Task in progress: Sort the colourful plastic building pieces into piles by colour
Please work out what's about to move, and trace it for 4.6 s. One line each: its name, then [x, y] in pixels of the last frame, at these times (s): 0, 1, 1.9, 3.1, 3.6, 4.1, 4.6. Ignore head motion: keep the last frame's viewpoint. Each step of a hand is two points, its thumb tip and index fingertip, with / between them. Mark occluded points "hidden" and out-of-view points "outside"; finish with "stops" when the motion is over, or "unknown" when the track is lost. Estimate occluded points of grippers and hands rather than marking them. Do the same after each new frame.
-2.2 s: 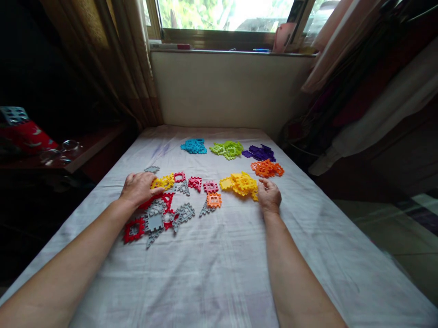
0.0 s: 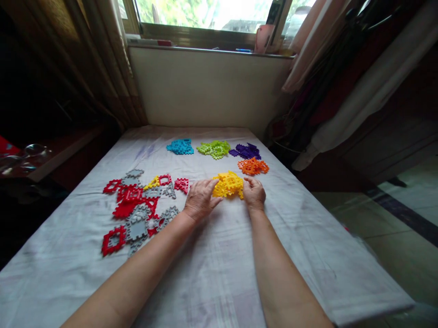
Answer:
pile of yellow pieces: [229, 185] [229, 185] [229, 185] [214, 167] [219, 170] stops
orange square piece: [201, 201] [201, 201] [201, 201] [201, 201] [201, 201] [178, 211] [176, 206]
grey solid square piece: [137, 230] [137, 230] [137, 230] [137, 230] [137, 230] [137, 230] [126, 251]
left hand: [219, 198]/[218, 181] [156, 184]/[152, 180] [217, 199]/[211, 181] [138, 191]/[138, 185] [120, 178]/[119, 173] [144, 190]/[147, 183] [129, 266]/[137, 218]
right hand: [246, 182]/[243, 179] [245, 182]/[242, 179] [245, 182]/[242, 179] [209, 172]/[221, 160] [180, 187]/[183, 177] [166, 196]/[167, 187] [151, 266]/[149, 233]

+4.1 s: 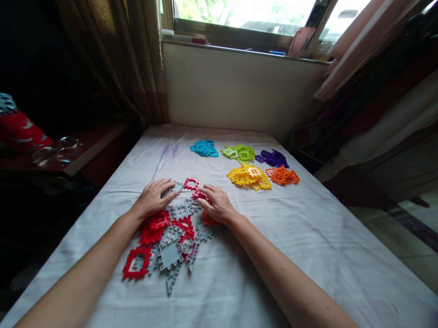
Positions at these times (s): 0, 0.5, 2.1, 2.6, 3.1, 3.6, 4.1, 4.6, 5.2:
orange square piece: [208, 217] [213, 213] [230, 200] [294, 184] [290, 189] stops
grey solid square piece: [170, 255] [168, 260] [178, 243] [178, 243] [178, 243] [178, 243] [178, 243] [179, 244] [216, 222]
left hand: [175, 192]/[175, 184] [165, 273]/[171, 222] [179, 251]/[177, 224] [178, 251]/[177, 224] [181, 252]/[178, 224] [181, 252]/[177, 225] [183, 252]/[180, 223] [183, 254]/[181, 223] [193, 248]/[191, 214]
right hand: [197, 200]/[196, 191] [191, 277]/[186, 240] [228, 206]/[229, 194] [286, 184]/[288, 181] unknown

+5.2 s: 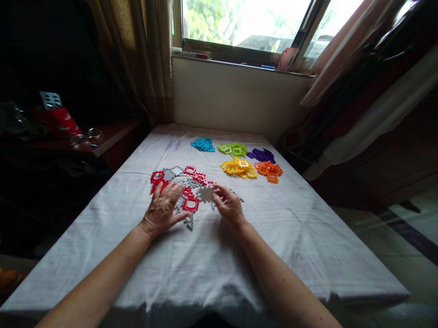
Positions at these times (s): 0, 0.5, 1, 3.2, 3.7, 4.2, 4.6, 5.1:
grey solid square piece: [207, 193] [238, 191] [236, 187] hidden hidden hidden hidden hidden
grey window square piece: hidden [204, 195] [204, 195] [241, 192] hidden hidden hidden hidden
grey triangle piece: hidden [186, 220] [186, 220] [186, 220] [186, 220] [184, 213] [205, 201] [238, 189]
left hand: [188, 213]/[187, 188] [154, 168]/[155, 170] [148, 166]/[150, 171] unknown
right hand: [215, 196]/[212, 186] [246, 188]/[245, 185] [211, 206]/[213, 194] [250, 185]/[247, 187] [222, 193]/[220, 196] [186, 222]/[190, 213] [207, 204]/[205, 199] [241, 188]/[243, 189]

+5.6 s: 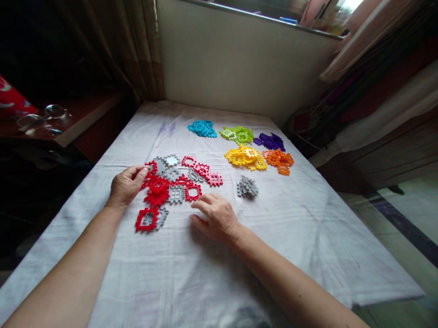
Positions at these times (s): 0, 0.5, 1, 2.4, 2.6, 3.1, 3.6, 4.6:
grey openwork piece: [161, 218] [162, 216] [229, 182] hidden hidden hidden hidden hidden
grey lattice square piece: [177, 194] [177, 194] [177, 194] [175, 193] [201, 185] [259, 185] hidden hidden
small grey triangle piece: hidden hidden hidden hidden [194, 176] [194, 176] [194, 176] [221, 169]
left hand: [146, 170]/[147, 169] [146, 170]/[148, 169] [160, 178]/[163, 173] [161, 181]/[162, 170] [161, 180]/[162, 170] [161, 181]/[162, 170] [154, 180]/[161, 170] [167, 186]/[165, 181]
right hand: [190, 215]/[190, 208] [160, 228]/[170, 214] [224, 188]/[232, 178] [180, 201]/[177, 200] [210, 182]/[204, 179] [269, 181]/[264, 182] [237, 177]/[231, 175] [223, 174]/[219, 173]

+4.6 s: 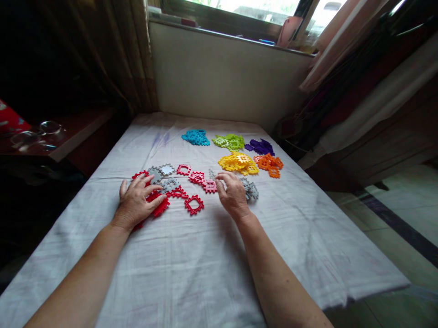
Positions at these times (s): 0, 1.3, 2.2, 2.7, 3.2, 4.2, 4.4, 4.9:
small grey triangle piece: [215, 176] [260, 193] [260, 193] [260, 193] hidden hidden hidden hidden
grey cut-out piece: hidden [171, 185] [176, 184] [179, 181] [259, 185] hidden hidden hidden
grey solid square piece: [167, 185] [167, 185] [160, 190] [162, 188] [172, 191] [205, 188] [256, 177] [262, 191]
left hand: [163, 195]/[161, 190] [155, 195]/[157, 181] [153, 195]/[156, 186] [152, 193]/[156, 184] [162, 197]/[166, 184] [177, 203]/[180, 190] [159, 192]/[162, 184] [157, 182]/[149, 174]
right hand: [217, 181]/[213, 180] [170, 190]/[172, 182] [176, 185]/[178, 180] [181, 180]/[180, 181] [263, 177]/[262, 177] [215, 190]/[211, 189] [265, 179]/[260, 176] [273, 184]/[268, 181]

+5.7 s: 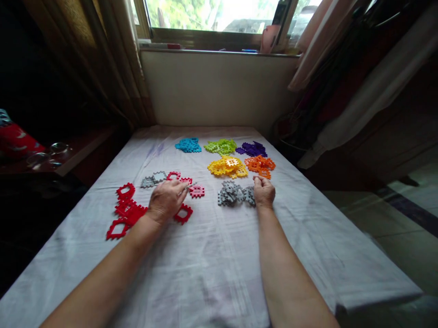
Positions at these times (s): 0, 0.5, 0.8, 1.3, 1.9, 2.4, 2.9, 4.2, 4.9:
grey solid square piece: [188, 186] [220, 197] [220, 197] [220, 197] [220, 197] [220, 197] hidden hidden hidden
grey solid square piece: [159, 176] [159, 176] [159, 176] [158, 174] [158, 173] [214, 186] [215, 189] hidden hidden
red square frame piece: [183, 214] [183, 215] [184, 216] [175, 224] stops
red window square piece: [197, 191] [194, 193] [192, 194] [162, 202] [162, 202] [162, 202] [162, 202] hidden hidden
pile of grey pieces: [235, 194] [235, 194] [235, 194] [235, 194] [235, 194] [235, 194] [235, 194] [199, 186] [180, 164]
left hand: [186, 188]/[189, 184] [212, 195]/[209, 185] [197, 197]/[196, 189] [170, 180]/[167, 183] [162, 176]/[157, 168] [217, 191]/[214, 183] [153, 184]/[150, 176] [170, 189]/[169, 183] [164, 191]/[166, 186]
right hand: [257, 178]/[253, 177] [255, 177]/[251, 177] [254, 178]/[250, 178] [254, 179]/[250, 178] [253, 179]/[250, 179] [251, 179]/[248, 179] [244, 179]/[240, 179] [197, 197]/[202, 180] [175, 172]/[183, 156]

